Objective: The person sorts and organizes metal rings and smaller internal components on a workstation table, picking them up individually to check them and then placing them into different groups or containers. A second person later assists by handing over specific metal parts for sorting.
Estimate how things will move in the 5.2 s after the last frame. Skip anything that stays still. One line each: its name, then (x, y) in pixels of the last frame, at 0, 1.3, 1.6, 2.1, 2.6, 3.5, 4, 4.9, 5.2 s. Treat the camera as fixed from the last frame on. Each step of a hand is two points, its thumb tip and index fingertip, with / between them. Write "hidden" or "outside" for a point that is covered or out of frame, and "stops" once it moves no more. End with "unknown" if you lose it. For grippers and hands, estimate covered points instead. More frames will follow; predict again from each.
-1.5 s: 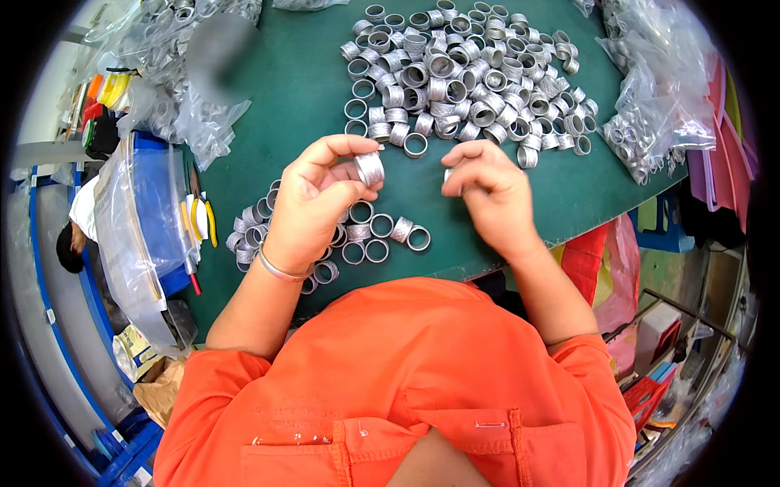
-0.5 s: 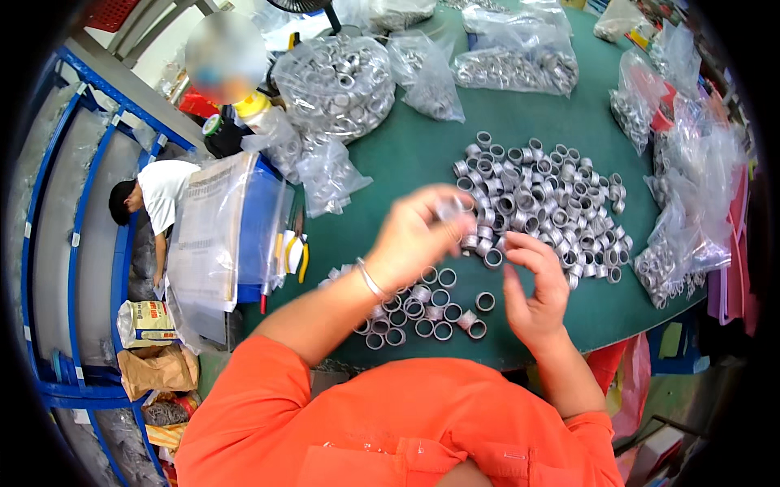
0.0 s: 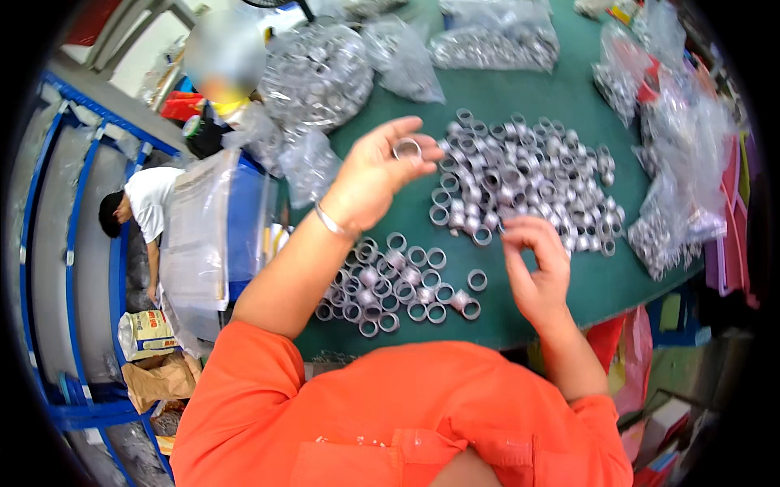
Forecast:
silver metal ring: (407, 151) hidden (396, 241) (396, 241) hidden hidden hidden hidden hidden
silver metal ring: (481, 235) (484, 238) (483, 265) (484, 276) hidden hidden hidden hidden hidden
silver metal ring: hidden hidden hidden hidden hidden (469, 251) (442, 235) hidden hidden
left hand: (420, 156)/(416, 122) (447, 272)/(452, 248) (441, 278)/(441, 263) (469, 288)/(471, 265) (444, 262)/(442, 246) (431, 244)/(430, 213) (434, 240)/(440, 225) (443, 238)/(446, 197) (458, 233)/(453, 199)
right hand: (511, 247)/(509, 238) (482, 253)/(488, 247) (487, 273)/(491, 248) (497, 277)/(492, 263) (623, 322)/(628, 330) (496, 232)/(495, 228) (450, 253)/(460, 239) (628, 338)/(636, 335) (547, 264)/(540, 251)

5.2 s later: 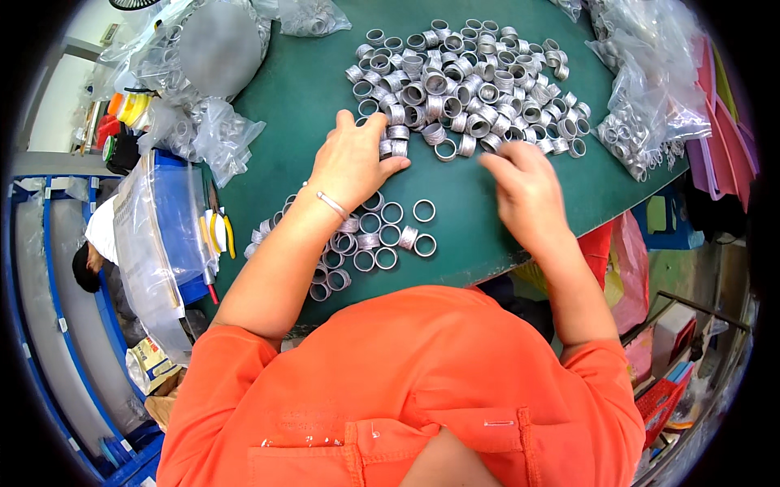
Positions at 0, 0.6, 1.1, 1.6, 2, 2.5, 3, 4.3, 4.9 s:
silver metal ring: hidden (470, 181) (481, 198) (453, 218) (447, 221) stops
silver metal ring: hidden hidden hidden (358, 148) (383, 158) (362, 148) (341, 177) (356, 185) (359, 186)
silver metal ring: hidden (399, 158) (399, 158) (399, 158) (402, 158) (404, 165) (452, 192) (407, 229) hidden
silver metal ring: hidden hidden hidden hidden hidden hidden hidden (460, 185) (416, 231)
left hand: (396, 163)/(380, 126) (387, 174)/(384, 143) (367, 158)/(375, 136) (363, 158)/(364, 134) (380, 178)/(383, 149) (361, 169)/(362, 136) (350, 197)/(340, 161) (365, 208)/(355, 167) (366, 207)/(357, 167)
right hand: (508, 178)/(496, 164) (472, 197)/(489, 168) (478, 212)/(486, 186) (454, 229)/(465, 220) (414, 167)/(405, 149) (418, 176)/(414, 144) (454, 215)/(456, 195) (481, 191)/(467, 174) (445, 156)/(446, 150)

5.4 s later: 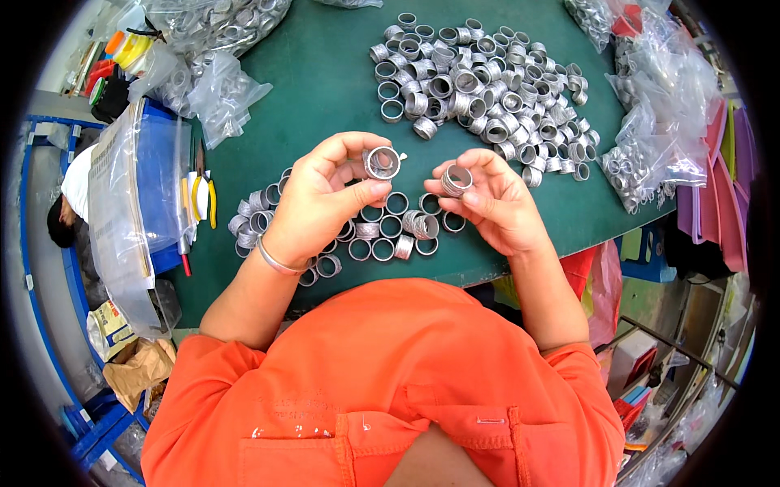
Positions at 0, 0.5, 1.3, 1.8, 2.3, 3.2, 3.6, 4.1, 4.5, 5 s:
silver metal ring: (381, 162) (387, 169) (375, 169) (372, 166) (373, 166) (365, 161) (312, 134) (308, 136) (305, 137) (314, 139)
silver metal ring: (456, 180) (468, 179) (431, 206) (431, 206) (431, 206) hidden hidden hidden hidden hidden
silver metal ring: (425, 127) (425, 127) (436, 148) hidden hidden hidden hidden hidden hidden hidden
silver metal ring: hidden hidden hidden hidden hidden hidden hidden (347, 152) (404, 141) (436, 165)
left hand: (386, 186)/(384, 144) (393, 192)/(391, 151) (381, 190)/(379, 152) (377, 188)/(374, 148) (379, 189)/(375, 149) (371, 183)/(368, 144) (322, 154)/(314, 120) unknown
right hand: (468, 190)/(460, 160) (466, 195)/(475, 185) (436, 146)/(437, 135) (449, 161)/(433, 150) (476, 134)/(497, 101) (426, 173)/(430, 164) (362, 165)/(362, 149) (346, 162)/(332, 137) (422, 121)/(403, 136) (454, 158)/(444, 148)

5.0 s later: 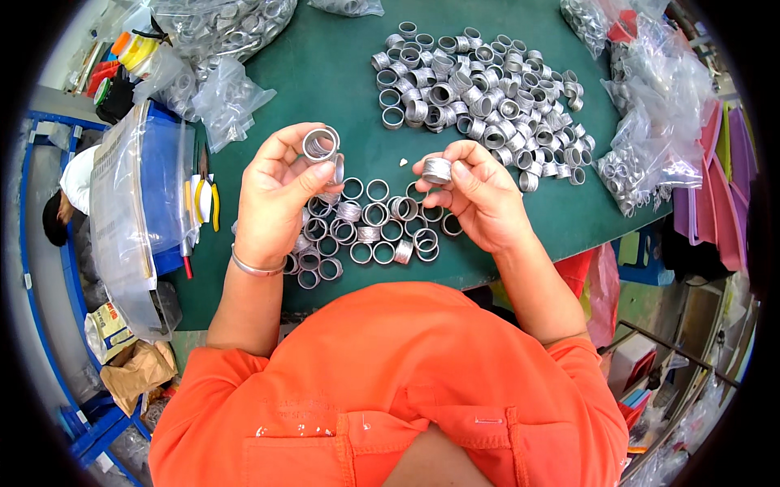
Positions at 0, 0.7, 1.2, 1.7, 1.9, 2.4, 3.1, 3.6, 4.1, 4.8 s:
silver metal ring: (319, 144) (326, 142) (339, 147) (429, 185) (444, 193) (448, 200) (503, 206) hidden hidden hidden
silver metal ring: (436, 170) (468, 204) (491, 208) (627, 280) hidden hidden hidden hidden hidden hidden
silver metal ring: hidden hidden hidden hidden hidden (427, 174) (407, 160) (447, 179) (450, 194) (431, 201)
silver metal ring: (338, 168) (344, 168) (356, 173) (382, 182) (392, 185) (418, 194) (403, 184) (436, 202) (416, 201) (407, 186)
left hand: (327, 164)/(320, 127) (334, 163)/(326, 127) (350, 169)/(343, 132) (430, 208)/(431, 165) (443, 213)/(449, 169) (425, 205)/(430, 164) (407, 192)/(399, 144) (441, 214)/(436, 156) (422, 213)/(414, 161) (424, 195)/(424, 185)
right hand: (454, 163)/(444, 154) (479, 216)/(472, 179) (487, 221)/(516, 172) (626, 272)/(632, 266) (600, 244)/(604, 240) (444, 205)/(460, 175) (506, 203)/(509, 188) (601, 258)/(599, 251) (442, 214)/(457, 173) (435, 217)/(461, 167)

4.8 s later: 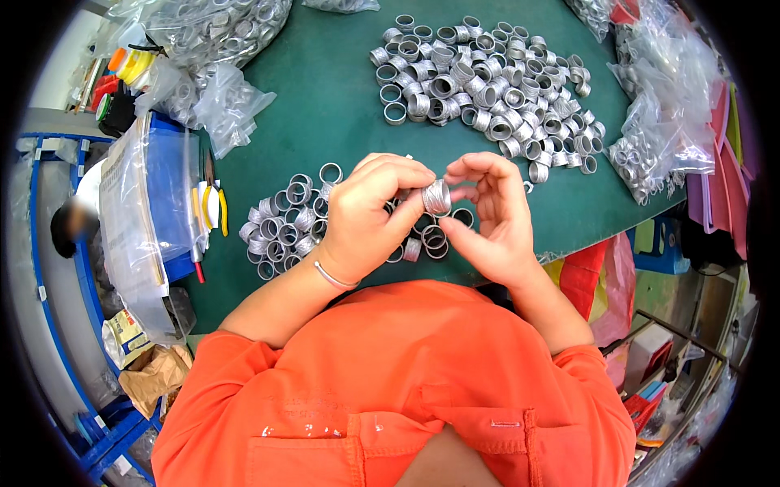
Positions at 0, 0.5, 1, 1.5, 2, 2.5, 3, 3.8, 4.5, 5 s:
silver metal ring: (436, 197) (463, 193) (458, 194) hidden hidden hidden hidden hidden hidden hidden
silver metal ring: (410, 183) (403, 172) (408, 161) (426, 183) (448, 193) hidden hidden hidden hidden hidden
silver metal ring: hidden hidden hidden hidden hidden (439, 113) (460, 141) hidden hidden hidden
silver metal ring: hidden hidden hidden hidden hidden hidden (525, 170) (525, 170) (533, 190) (531, 211)
left hand: (428, 191)/(428, 181) (405, 174)/(404, 154) (379, 153)/(402, 142) (420, 198)/(415, 152) (406, 189)/(415, 172) (411, 137)/(421, 79) (418, 128)/(427, 88) (398, 138)/(421, 93) (397, 143)/(417, 99) (393, 143)/(415, 100)
right hand: (442, 213)/(465, 161) (458, 214)/(488, 157) (468, 194)/(474, 189) (443, 189)/(445, 164) (451, 213)/(457, 201) (460, 125)/(447, 113) (463, 160)/(478, 131) (604, 230)/(610, 225) (549, 197)/(563, 184) (542, 210)/(533, 209)

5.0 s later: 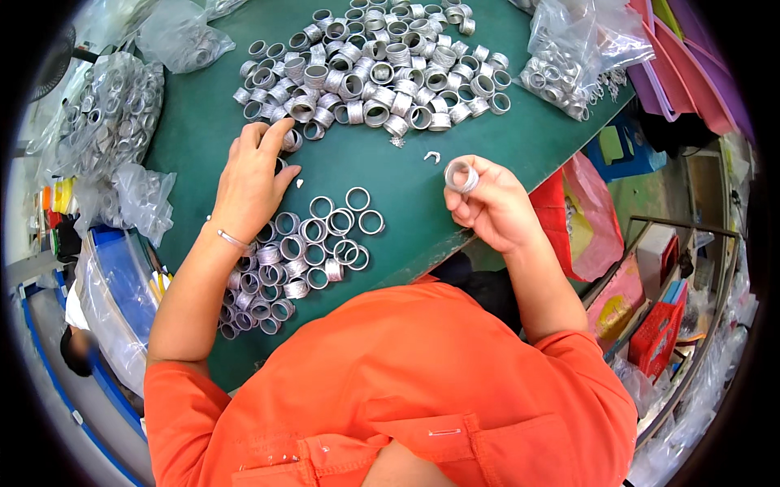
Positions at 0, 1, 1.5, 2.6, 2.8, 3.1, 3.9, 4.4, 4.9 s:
silver metal ring: (461, 175) (436, 134) (436, 136) (416, 143) (422, 138) (432, 162) hidden hidden hidden
silver metal ring: hidden hidden hidden (417, 220) (417, 220) (417, 220) (400, 214) (395, 212) (404, 252)
bunch of silver metal rings: hidden hidden hidden hidden hidden (283, 149) (289, 142) (274, 135) (243, 181)
left hand: (287, 171)/(288, 122) (302, 160)/(290, 109) (284, 161)/(277, 112) (298, 171)/(293, 126) (299, 195)/(296, 130) (277, 189)/(282, 128) (284, 165)/(291, 123) (278, 158)/(278, 120) (255, 186)/(233, 140)
right hand: (458, 176)/(448, 178) (446, 137)/(442, 117) (462, 131)/(441, 122) (408, 138)/(404, 127) (413, 141)/(408, 132) (432, 156)/(427, 153) (377, 223)/(368, 203) (391, 233)/(392, 202) (426, 182)/(413, 169)

